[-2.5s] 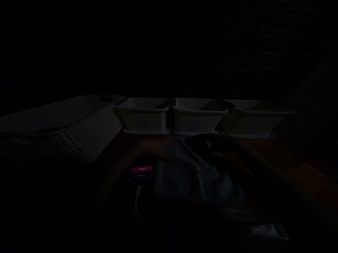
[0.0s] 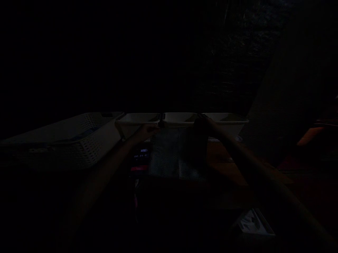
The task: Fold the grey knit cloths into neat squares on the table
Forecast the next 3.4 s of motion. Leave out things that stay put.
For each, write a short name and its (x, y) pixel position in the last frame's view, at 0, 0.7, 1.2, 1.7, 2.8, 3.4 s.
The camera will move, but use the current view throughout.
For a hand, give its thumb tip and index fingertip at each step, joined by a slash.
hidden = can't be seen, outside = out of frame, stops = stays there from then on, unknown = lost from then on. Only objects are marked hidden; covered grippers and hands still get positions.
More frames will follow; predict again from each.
grey knit cloth: (178, 153) (189, 166) (184, 175) (185, 174) (184, 169) (183, 169)
left hand: (160, 131)/(161, 131) (159, 131)/(162, 129) (161, 147)/(160, 147) (161, 146)/(162, 144) (161, 145)/(163, 144) (163, 163)/(171, 146)

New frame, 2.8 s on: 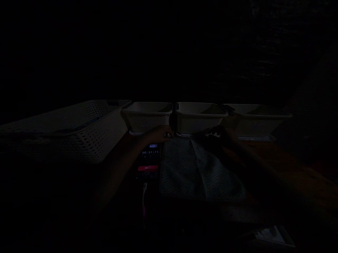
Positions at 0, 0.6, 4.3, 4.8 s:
left hand: (172, 140)/(175, 139) (175, 162)/(184, 142) (168, 143)/(173, 142) (169, 144)/(173, 142)
right hand: (211, 135)/(210, 134) (190, 157)/(185, 143) unknown

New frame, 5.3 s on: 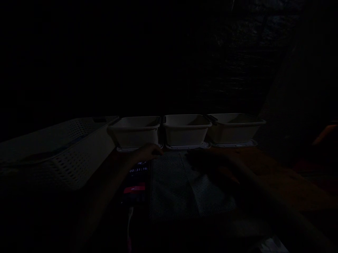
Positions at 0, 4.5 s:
left hand: (159, 157)/(164, 155) (159, 170)/(167, 160)
right hand: (199, 159)/(191, 156) (187, 160)/(186, 155)

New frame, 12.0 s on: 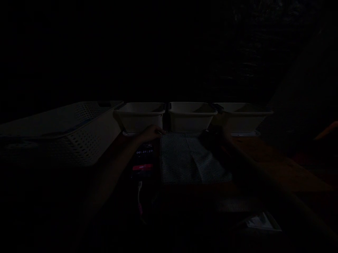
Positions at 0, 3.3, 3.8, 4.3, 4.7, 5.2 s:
left hand: (163, 136)/(166, 134) (165, 145)/(167, 143) (165, 145)/(168, 143) (165, 145)/(168, 143) (165, 145)/(168, 144) (166, 150)/(168, 143)
right hand: (212, 127)/(213, 127) (199, 137)/(197, 137) (204, 131)/(203, 131) (183, 147)/(177, 142) (180, 156)/(173, 144) (179, 157)/(173, 144)

